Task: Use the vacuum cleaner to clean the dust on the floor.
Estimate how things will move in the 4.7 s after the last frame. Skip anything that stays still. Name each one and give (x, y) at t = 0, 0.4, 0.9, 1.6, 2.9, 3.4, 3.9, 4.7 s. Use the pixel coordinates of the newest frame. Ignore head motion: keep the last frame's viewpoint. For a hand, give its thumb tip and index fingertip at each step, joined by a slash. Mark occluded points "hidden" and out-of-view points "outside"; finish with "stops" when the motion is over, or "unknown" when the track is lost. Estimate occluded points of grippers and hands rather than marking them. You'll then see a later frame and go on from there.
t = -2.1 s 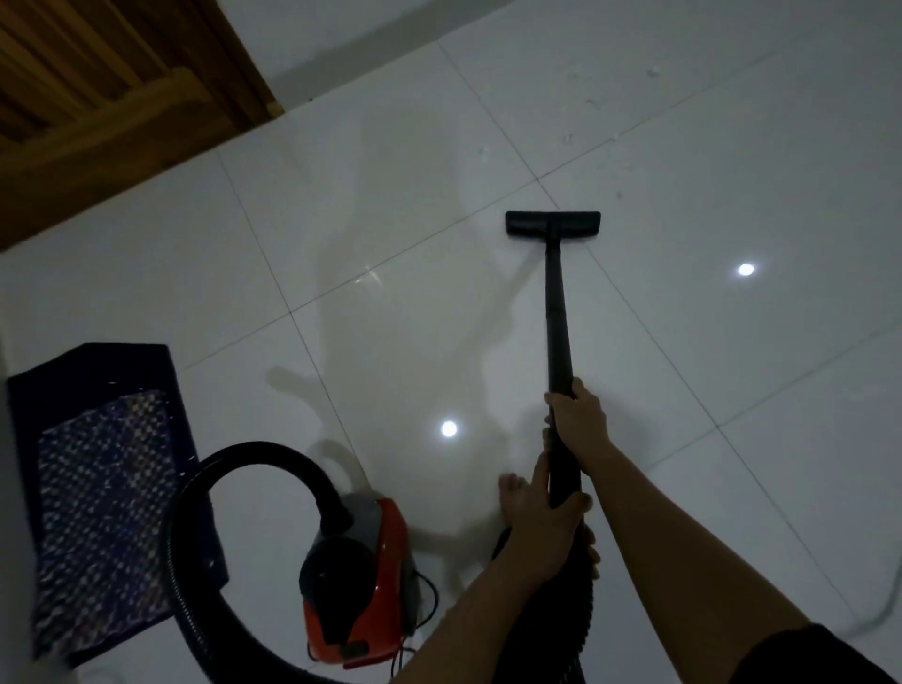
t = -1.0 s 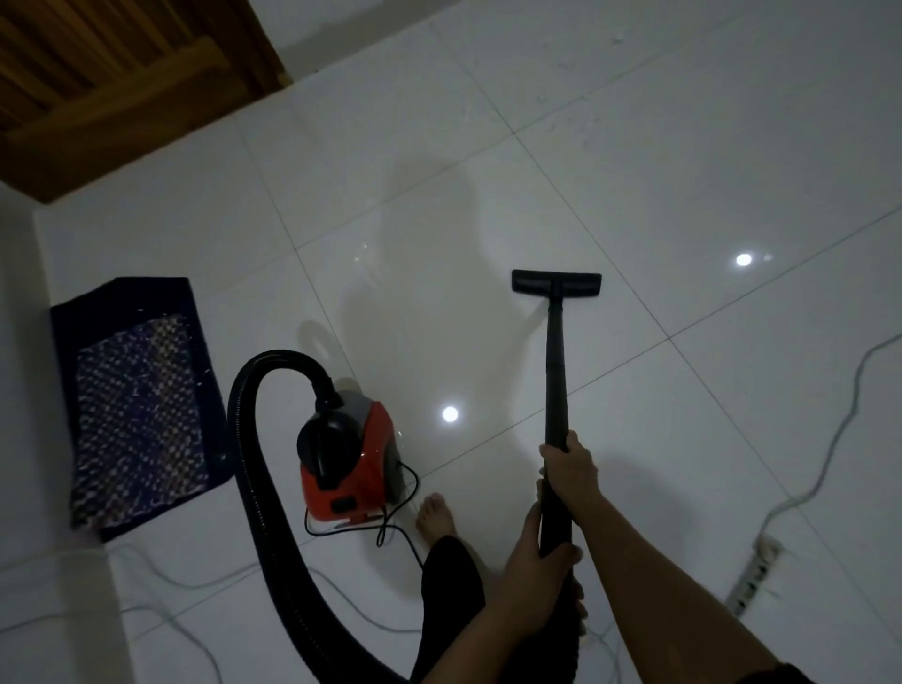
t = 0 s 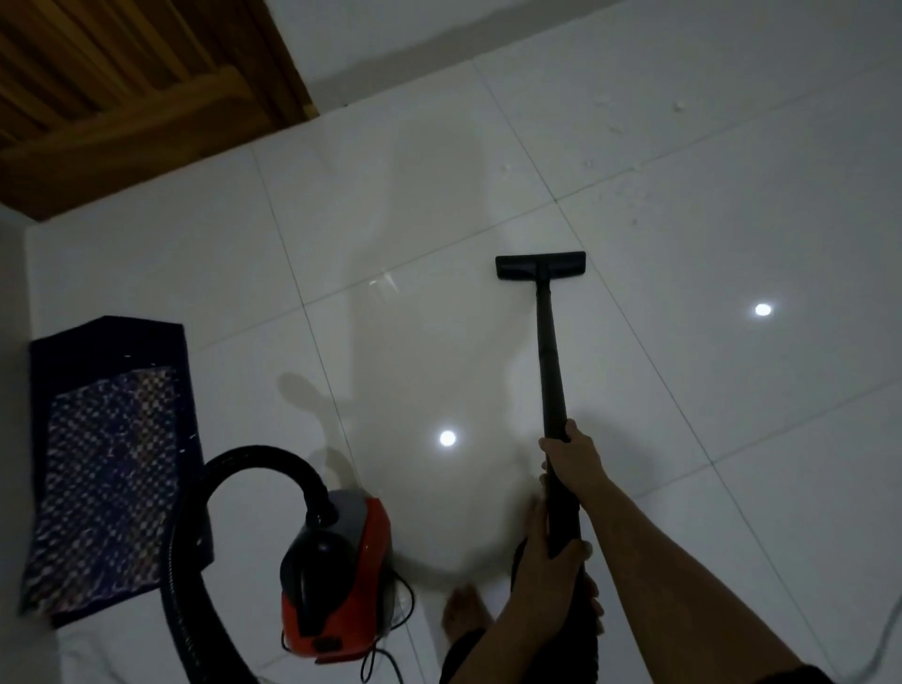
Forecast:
black vacuum wand with hose and floor nozzle: (552, 399) (557, 301) (518, 238) (483, 175) (506, 96) (503, 87) (500, 78) (517, 77)
left hand: (590, 552)/(565, 492) (613, 413)/(575, 376) (562, 328)/(540, 303) (507, 235)/(498, 222) (521, 141)/(509, 137) (515, 133)/(506, 128) (511, 121)/(504, 117) (522, 120)/(521, 113)
right hand: (541, 443)/(549, 428) (550, 347)/(555, 339) (517, 286)/(523, 279) (477, 221)/(487, 219) (499, 142)/(507, 136) (494, 134)/(502, 126) (491, 116)/(504, 111) (506, 116)/(518, 112)

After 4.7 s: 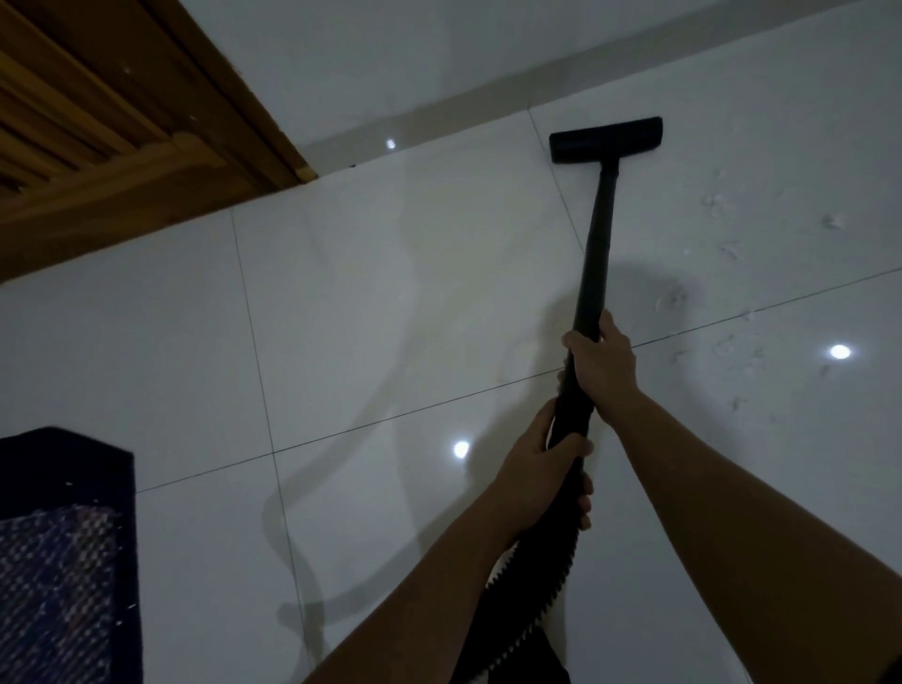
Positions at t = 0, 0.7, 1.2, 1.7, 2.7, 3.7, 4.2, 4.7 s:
black vacuum wand with hose and floor nozzle: (592, 296) (679, 312) (718, 260) (730, 266) (755, 318) (827, 353) (785, 357) (717, 359)
left hand: (591, 443)/(590, 400) (675, 471)/(667, 422) (708, 398)/(707, 361) (717, 403)/(713, 362) (745, 477)/(734, 420) (809, 519)/(793, 460) (765, 520)/(751, 460) (699, 526)/(691, 467)
right hand: (563, 337)/(584, 313) (639, 356)/(650, 342) (677, 301)/(691, 289) (684, 307)/(698, 293) (706, 355)/(716, 340) (762, 384)/(773, 370) (728, 385)/(738, 370) (667, 386)/(676, 372)

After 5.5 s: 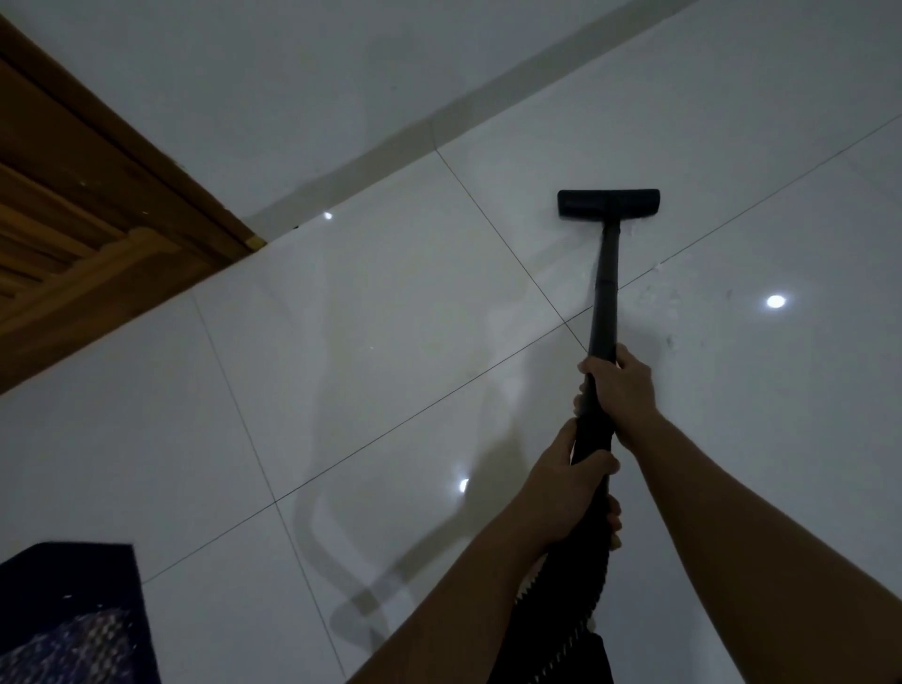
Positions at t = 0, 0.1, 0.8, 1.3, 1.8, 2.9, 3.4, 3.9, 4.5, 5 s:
black vacuum wand with hose and floor nozzle: (605, 329) (615, 335) (614, 381) (532, 413) (566, 446) (779, 449) (763, 546) (724, 613) (668, 667) (548, 576)
left hand: (616, 460)/(609, 423) (626, 472)/(617, 433) (622, 534)/(614, 487) (544, 582)/(539, 530) (586, 639)/(575, 567) (801, 637)/(774, 571) outside outside outside outside
right hand: (580, 366)/(587, 353) (589, 375)/(597, 361) (582, 417)/(590, 401) (513, 446)/(527, 426) (546, 477)/(554, 459) (726, 479)/(730, 463) (709, 566)/(710, 549) (674, 630)/(677, 612) (629, 673)/(631, 654) (525, 600)/(533, 578)

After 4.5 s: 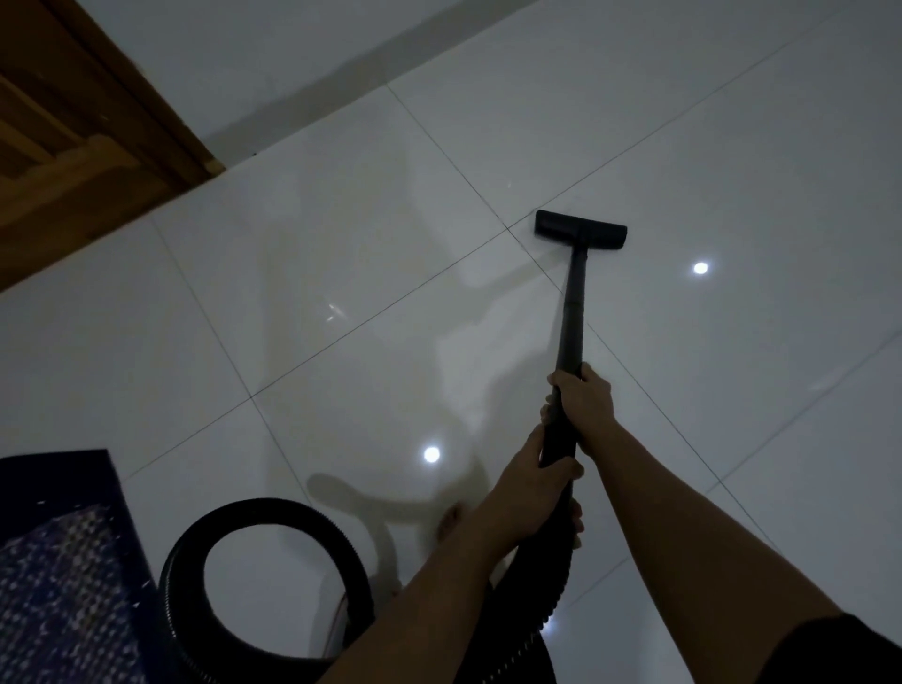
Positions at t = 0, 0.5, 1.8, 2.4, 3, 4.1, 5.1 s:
black vacuum wand with hose and floor nozzle: (571, 344) (489, 308) (612, 199) (599, 248) (566, 248) (544, 219) (409, 345)
left hand: (582, 467)/(572, 424) (490, 420)/(488, 384) (626, 279)/(614, 265) (606, 339)/(596, 314) (581, 337)/(573, 310) (563, 302)/(552, 282) (452, 456)/(442, 419)
right hand: (550, 379)/(552, 373) (474, 350)/(480, 344) (586, 237)/(590, 236) (570, 288)/(574, 284) (544, 289)/(548, 285) (525, 260)/(530, 255) (412, 383)/(415, 377)

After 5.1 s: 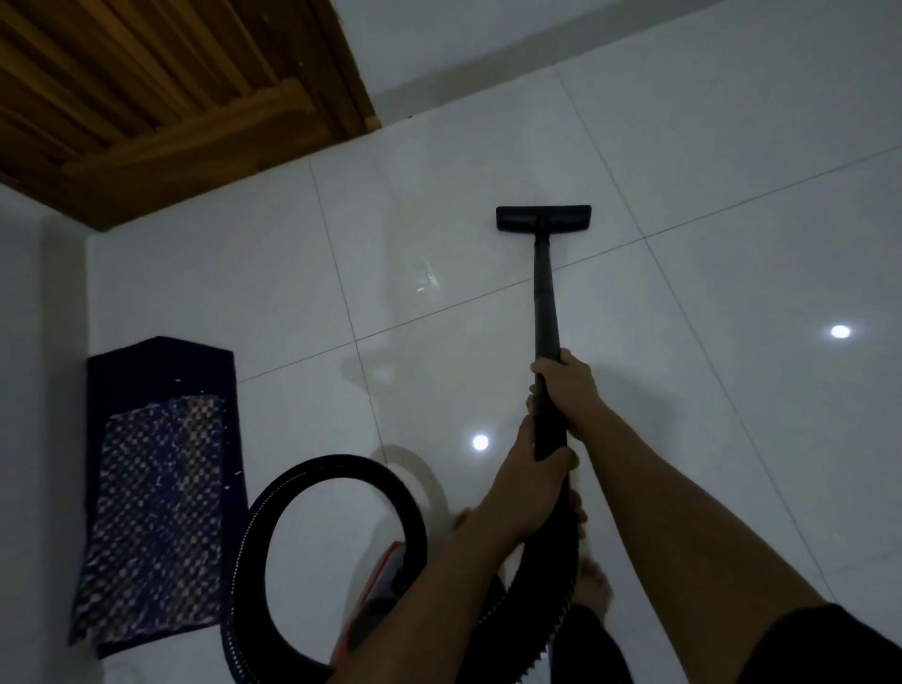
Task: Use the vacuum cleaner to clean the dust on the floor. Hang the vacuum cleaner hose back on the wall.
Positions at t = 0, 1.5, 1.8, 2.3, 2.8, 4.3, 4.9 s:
black vacuum wand with hose and floor nozzle: (547, 333) (598, 493) (595, 500) (517, 464) (424, 492) (131, 645) (240, 634)
left hand: (575, 453)/(570, 414) (529, 623)/(556, 531) (521, 604)/(545, 526) (414, 501)/(390, 447) (220, 527)/(83, 571) outside (181, 656)/outside
right hand: (533, 370)/(535, 365) (602, 485)/(606, 450) (555, 524)/(562, 471) (474, 466)/(472, 425) (367, 495)/(371, 449) (262, 612)/(220, 589) (264, 599)/(228, 600)

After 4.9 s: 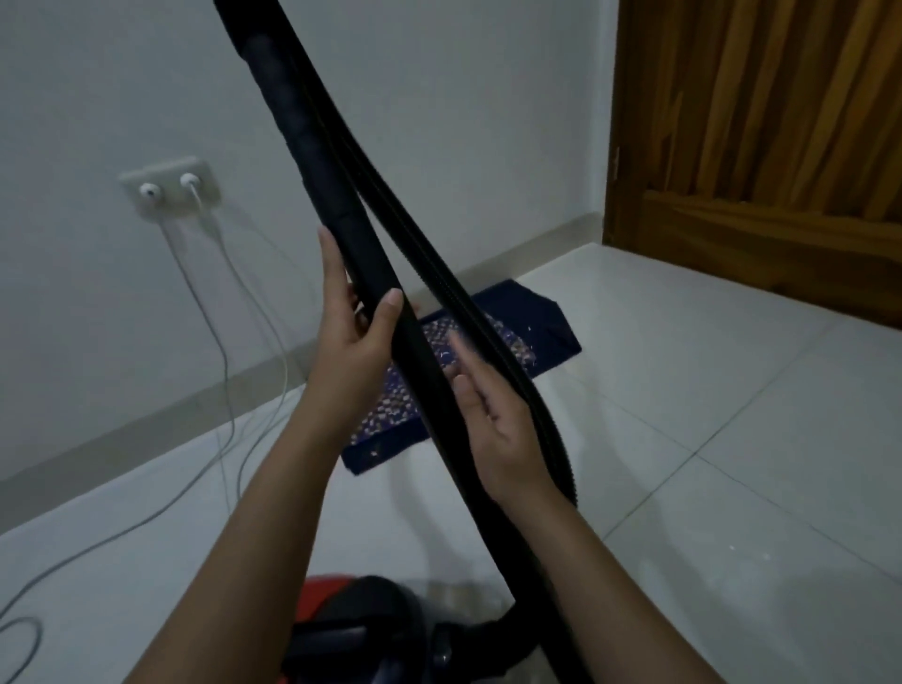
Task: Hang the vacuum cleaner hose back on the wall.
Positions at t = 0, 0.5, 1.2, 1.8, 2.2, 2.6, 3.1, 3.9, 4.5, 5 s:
black vacuum wand with hose and floor nozzle: (416, 360) (427, 360) (477, 337) (436, 345) (412, 345) (390, 363) (331, 395) (290, 449) (317, 455) (339, 447)
left hand: (397, 288)/(326, 216) (404, 299)/(323, 216) (472, 277)/(388, 189) (425, 289)/(335, 208) (397, 292)/(312, 211) (321, 355)/(266, 290) (208, 654)/(208, 639) (231, 673)/(232, 661) stops
right hand: (455, 378)/(450, 330) (512, 351)/(511, 320) (506, 364)/(538, 284) (418, 403)/(490, 275) (400, 397)/(465, 281) (384, 418)/(426, 303) (357, 456)/(364, 345) (330, 500)/(324, 389) (353, 503)/(342, 396) (369, 493)/(366, 387)

